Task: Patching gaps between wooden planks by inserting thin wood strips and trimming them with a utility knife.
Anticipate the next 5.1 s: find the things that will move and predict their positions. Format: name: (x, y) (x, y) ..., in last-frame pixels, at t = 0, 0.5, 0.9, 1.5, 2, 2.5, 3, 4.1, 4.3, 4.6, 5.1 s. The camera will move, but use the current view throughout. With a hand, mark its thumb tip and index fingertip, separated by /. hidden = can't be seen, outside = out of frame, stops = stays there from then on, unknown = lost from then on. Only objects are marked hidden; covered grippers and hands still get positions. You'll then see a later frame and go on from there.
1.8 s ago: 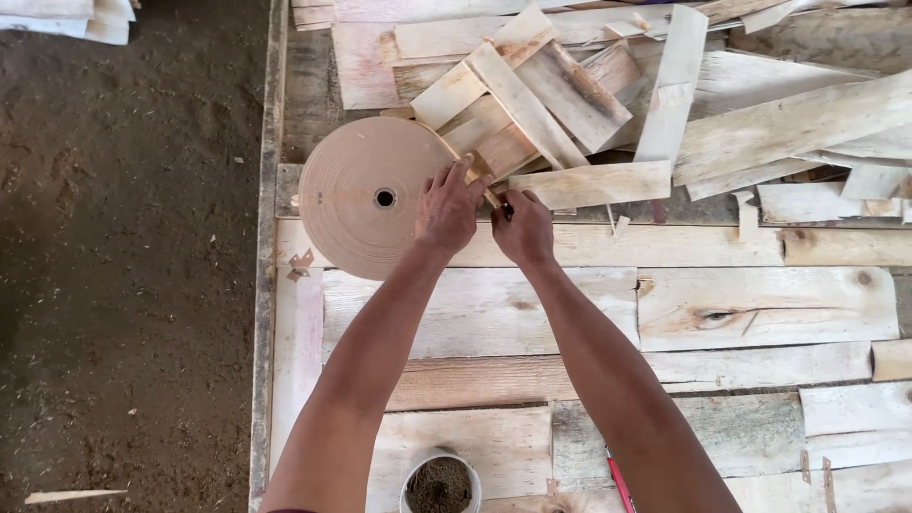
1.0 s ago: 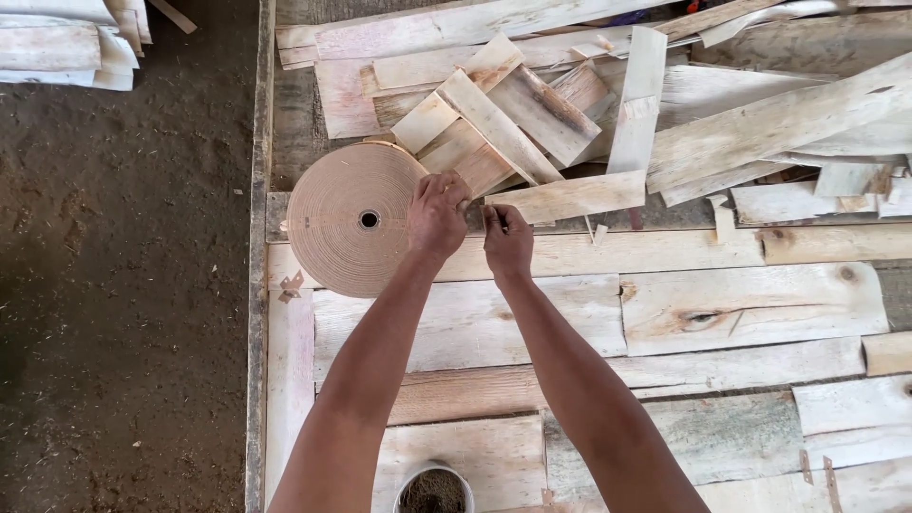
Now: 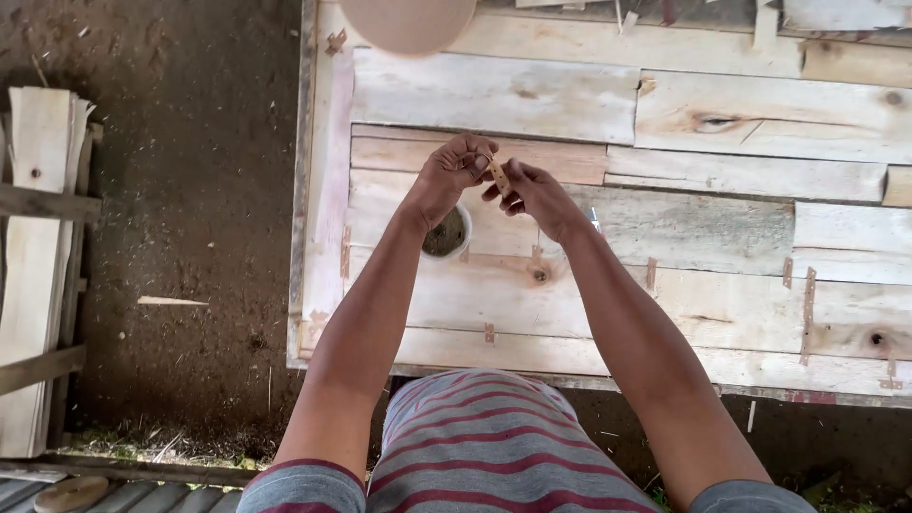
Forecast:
short strip of brown paper tape: (497, 174) (459, 220) (447, 225) (445, 217) (461, 223) (459, 229) (441, 217) (424, 166) (425, 178) (434, 206) (430, 236)
left hand: (489, 154)/(491, 154) (454, 207)/(453, 204) (414, 223)/(411, 204) (463, 268)/(447, 216) (462, 267)/(447, 214) (435, 224)/(397, 194) (434, 223)/(424, 200) (433, 225)/(420, 204) (445, 228)/(420, 186) (426, 215)/(419, 223) (424, 218)/(417, 237)
right hand: (504, 156)/(490, 179) (467, 235)/(470, 237) (462, 234)/(477, 227) (452, 226)/(462, 222) (464, 226)/(471, 213) (473, 220)/(475, 216) (443, 217)/(452, 208) (443, 145)/(438, 140) (439, 149)/(437, 140) (443, 199)/(442, 187) (441, 219)/(439, 203)

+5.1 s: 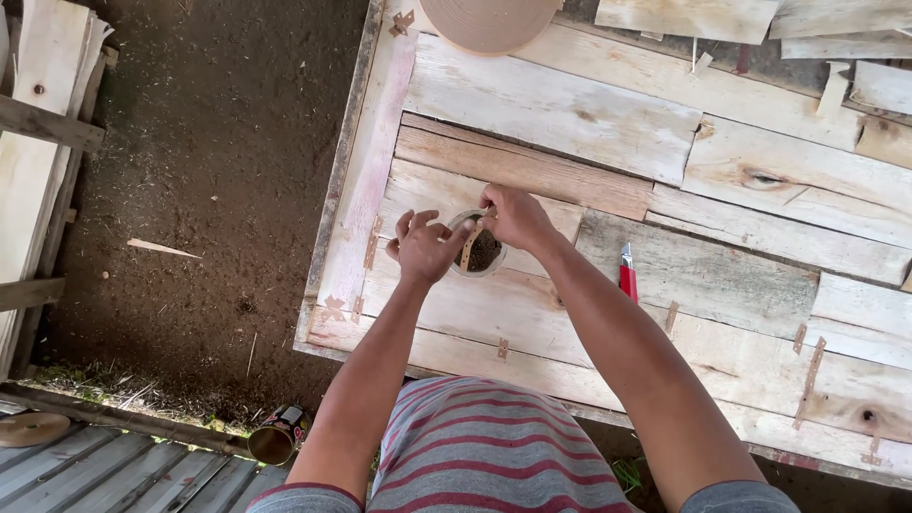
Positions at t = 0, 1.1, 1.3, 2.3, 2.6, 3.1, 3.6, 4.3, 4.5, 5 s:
short strip of brown paper tape: (470, 242) (470, 230) (467, 230) (492, 245) (542, 242) (601, 211) (609, 217) (608, 223) (609, 217) (636, 217)
left hand: (470, 224)/(456, 241) (465, 247)/(465, 249) (467, 251)/(466, 250) (467, 265)/(470, 267) (519, 246)/(520, 248) (580, 195)/(582, 191) (608, 198)/(597, 205) (604, 182)/(591, 186) (602, 172)/(598, 179) (556, 211)/(580, 200)
right hand: (482, 226)/(484, 210) (473, 225)/(475, 193) (477, 223)/(495, 182) (515, 208)/(517, 215) (555, 248)/(559, 243) (610, 248)/(626, 245) (608, 239)/(604, 246) (601, 251)/(608, 263) (603, 251)/(604, 261) (615, 244)/(613, 247)

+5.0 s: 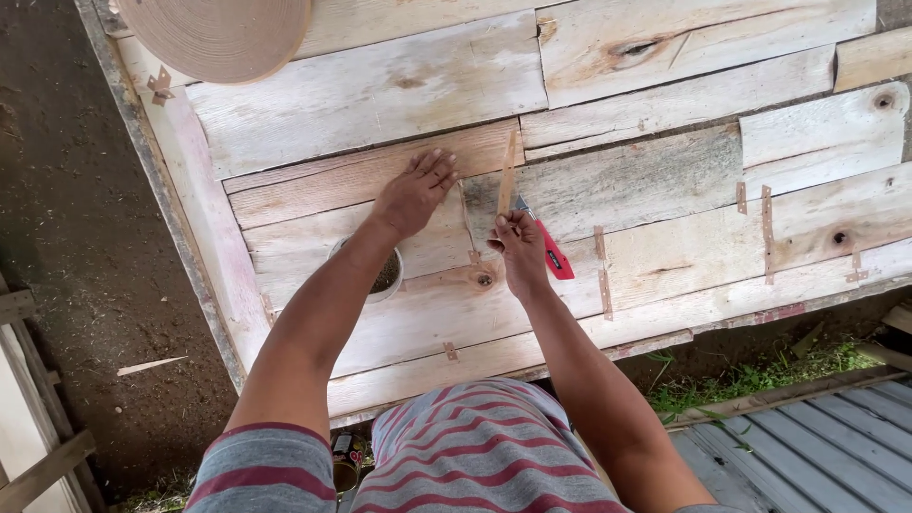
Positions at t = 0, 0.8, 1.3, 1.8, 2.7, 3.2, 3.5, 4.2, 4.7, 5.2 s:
short strip of brown paper tape: (507, 178) (461, 195) (466, 206) (465, 209) (465, 221) (463, 223) (465, 223) (460, 216) stops
left hand: (438, 198)/(455, 176) (442, 205)/(447, 186) (437, 207)/(459, 186) (437, 206)/(458, 191) (436, 206)/(458, 190) (436, 205)/(458, 190) (439, 204)/(460, 190) (438, 202)/(457, 189) (437, 201)/(460, 188) (442, 194)/(454, 156)
right hand: (499, 217)/(499, 218) (467, 232)/(475, 239) (472, 239)/(477, 244) (467, 242)/(472, 246) (471, 256)/(472, 259) (467, 257)/(490, 256) (473, 259)/(496, 260) (464, 234)/(480, 237) (461, 246)/(481, 241) (456, 179)/(476, 185)

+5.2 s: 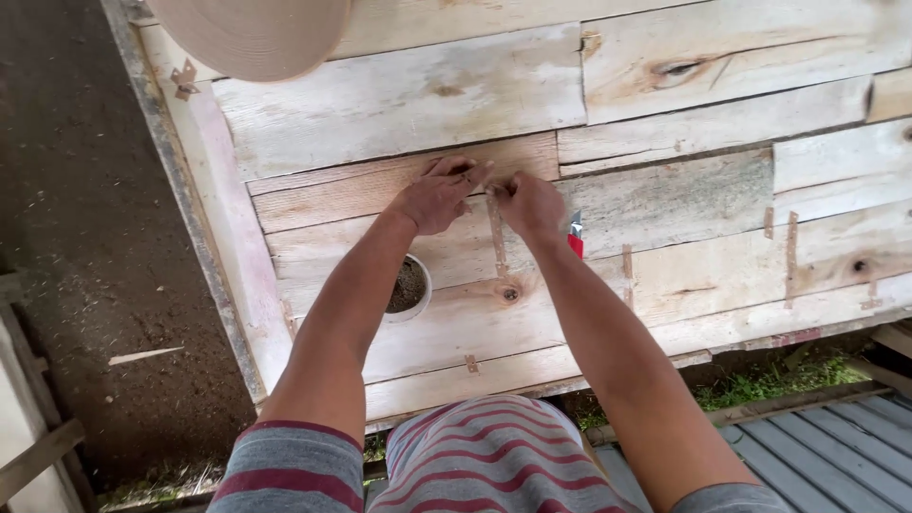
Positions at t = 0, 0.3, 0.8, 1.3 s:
left hand: (474, 205)/(490, 168) (481, 209)/(493, 163) (469, 211)/(492, 186) (542, 260)/(562, 226)
right hand: (492, 191)/(510, 198) (492, 194)/(507, 197) (493, 235)/(508, 235) (605, 298)/(641, 264)

